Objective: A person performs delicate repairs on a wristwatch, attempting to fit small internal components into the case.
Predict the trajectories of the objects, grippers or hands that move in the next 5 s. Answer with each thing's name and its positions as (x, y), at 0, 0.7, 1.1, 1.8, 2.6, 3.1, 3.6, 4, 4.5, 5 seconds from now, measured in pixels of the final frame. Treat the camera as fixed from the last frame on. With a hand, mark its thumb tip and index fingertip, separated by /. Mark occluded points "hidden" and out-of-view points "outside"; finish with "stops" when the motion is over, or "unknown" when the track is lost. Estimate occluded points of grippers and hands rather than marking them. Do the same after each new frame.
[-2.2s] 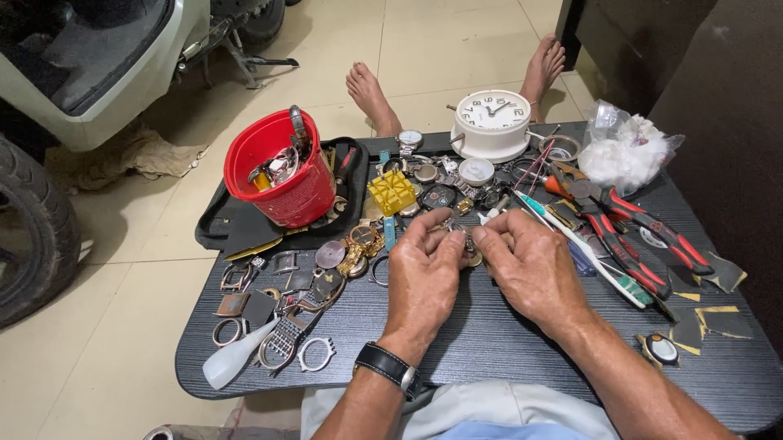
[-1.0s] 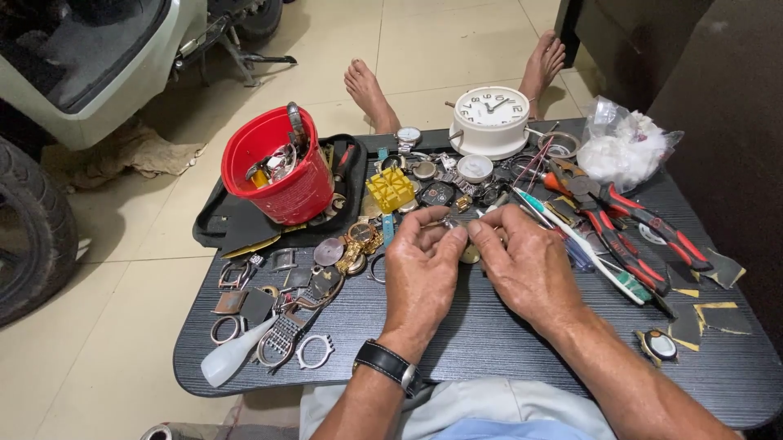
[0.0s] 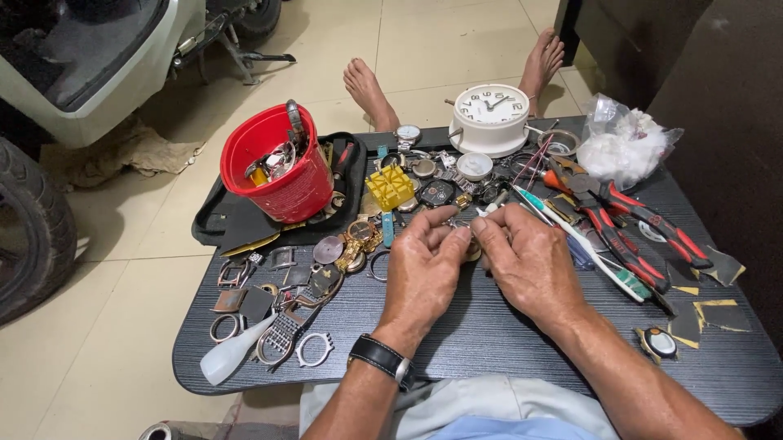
left hand: (462, 235)/(452, 211) (453, 227)/(459, 209) (453, 232)/(464, 214) (453, 232)/(461, 216) (458, 233)/(462, 214) (455, 237)/(469, 221) (451, 232)/(457, 217) (456, 233)/(465, 221) (454, 235)/(471, 226) (455, 234)/(473, 225)

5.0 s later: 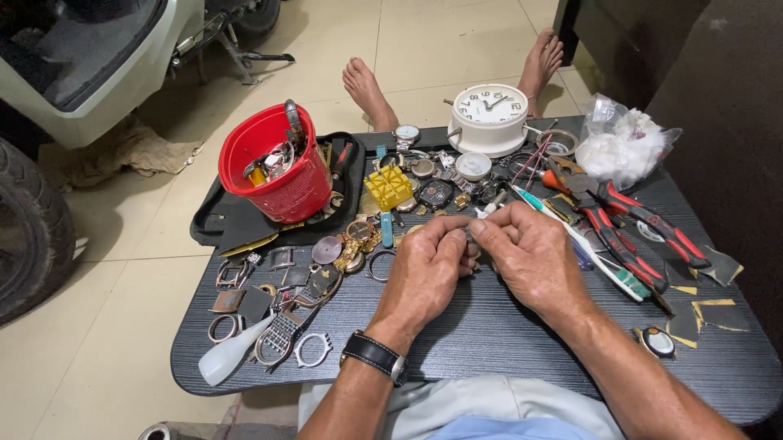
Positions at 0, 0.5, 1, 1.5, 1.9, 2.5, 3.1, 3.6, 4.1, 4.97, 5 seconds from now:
silver metal wristwatch: (469, 233) (468, 232) (469, 231) (467, 231) (467, 230) (467, 232) (462, 227) (455, 227) (449, 227) (458, 225) (459, 227)
left hand: (454, 235)/(473, 226) (454, 234)/(470, 224) (455, 235)/(469, 222) (454, 235)/(466, 223) (452, 235)/(465, 221) (455, 236)/(465, 223) (452, 234)/(461, 216) (455, 233)/(458, 223) (455, 230)/(460, 226) (443, 233)/(453, 212) (442, 234)/(453, 212)
right hand: (478, 227)/(478, 231) (479, 229)/(479, 232) (483, 220)/(484, 229) (475, 228)/(478, 236) (475, 226)/(476, 235) (476, 224)/(477, 234) (494, 211)/(493, 217) (484, 221)/(485, 216) (478, 230)/(477, 226) (479, 236)/(475, 234) (478, 239)/(473, 237)

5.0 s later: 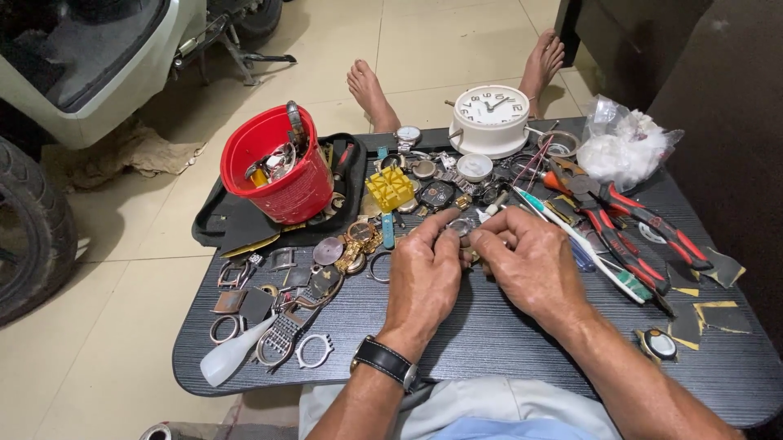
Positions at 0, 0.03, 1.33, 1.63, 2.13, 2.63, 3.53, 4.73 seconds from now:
silver metal wristwatch: (460, 227) (460, 229) (461, 228) (461, 232) (463, 230) (465, 231) (384, 233) (368, 223)
round white watch dial: hidden hidden hidden hidden hidden (471, 231) (471, 247) (477, 244)
left hand: (445, 235)/(455, 214) (444, 236)/(455, 214) (447, 233)/(456, 212) (458, 243)/(463, 217) (459, 242)/(463, 212) (456, 239)/(466, 217) (397, 221)/(401, 201) (367, 228)/(358, 212)
right hand: (481, 238)/(477, 236) (479, 241)/(475, 239) (484, 236)/(480, 232) (483, 244)/(478, 241) (486, 243)/(482, 238) (480, 245)/(478, 240) (472, 250)/(469, 233) (493, 229)/(484, 219)

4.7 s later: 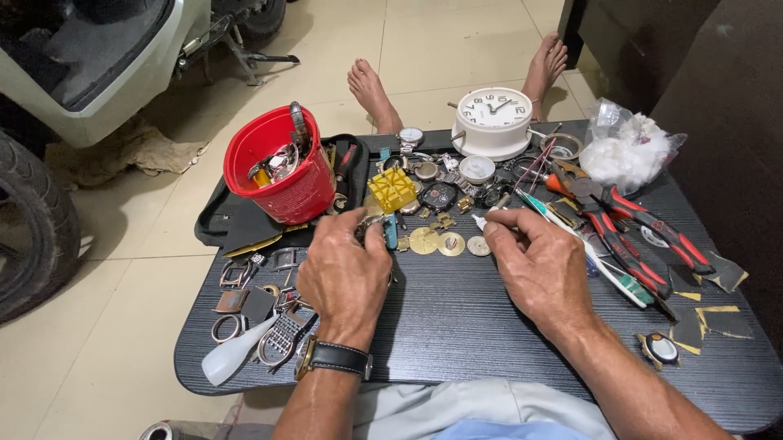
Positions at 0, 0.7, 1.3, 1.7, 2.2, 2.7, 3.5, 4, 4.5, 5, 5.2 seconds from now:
left hand: (369, 228)/(361, 212) (454, 250)/(445, 236) (471, 255)/(469, 237) (477, 246)/(474, 241) (468, 252)/(471, 233) (465, 253)/(470, 237) (477, 248)/(480, 234) (481, 252)/(483, 234) stops
right hand: (496, 230)/(487, 221) (503, 237)/(497, 217) (501, 250)/(492, 216) (515, 210)/(503, 225) (497, 211)/(493, 237) (502, 213)/(499, 243) (501, 219)/(498, 244) stops

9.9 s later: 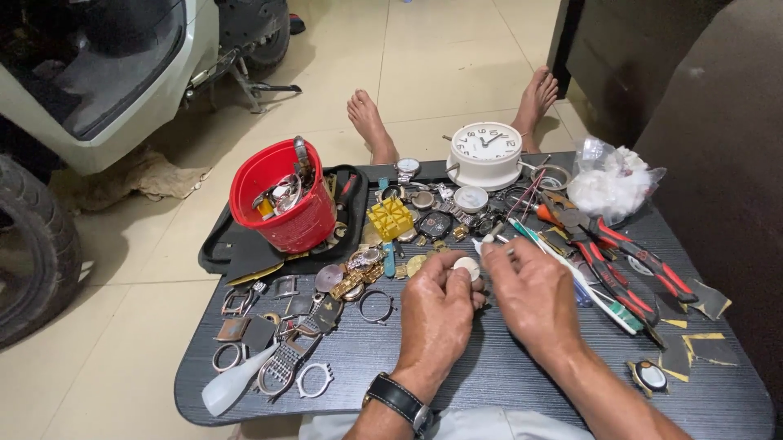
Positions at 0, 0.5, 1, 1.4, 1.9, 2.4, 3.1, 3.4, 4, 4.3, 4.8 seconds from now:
left hand: (467, 276)/(471, 256) (466, 279)/(466, 254) (459, 272)/(466, 256) (455, 271)/(460, 262) (450, 267)/(454, 256) (447, 266)/(457, 261) (448, 270)/(455, 258) (449, 269)/(460, 262) (449, 269)/(461, 264) (448, 269)/(459, 263) (443, 268)/(454, 264)
right hand: (488, 251)/(490, 276) (484, 256)/(491, 284) (489, 255)/(493, 278) (489, 252)/(487, 277) (481, 258)/(482, 281) (475, 256)/(476, 279) (483, 254)/(485, 274) (485, 251)/(484, 273) (483, 255)/(483, 274) (478, 256)/(479, 279) (475, 260)/(473, 280)

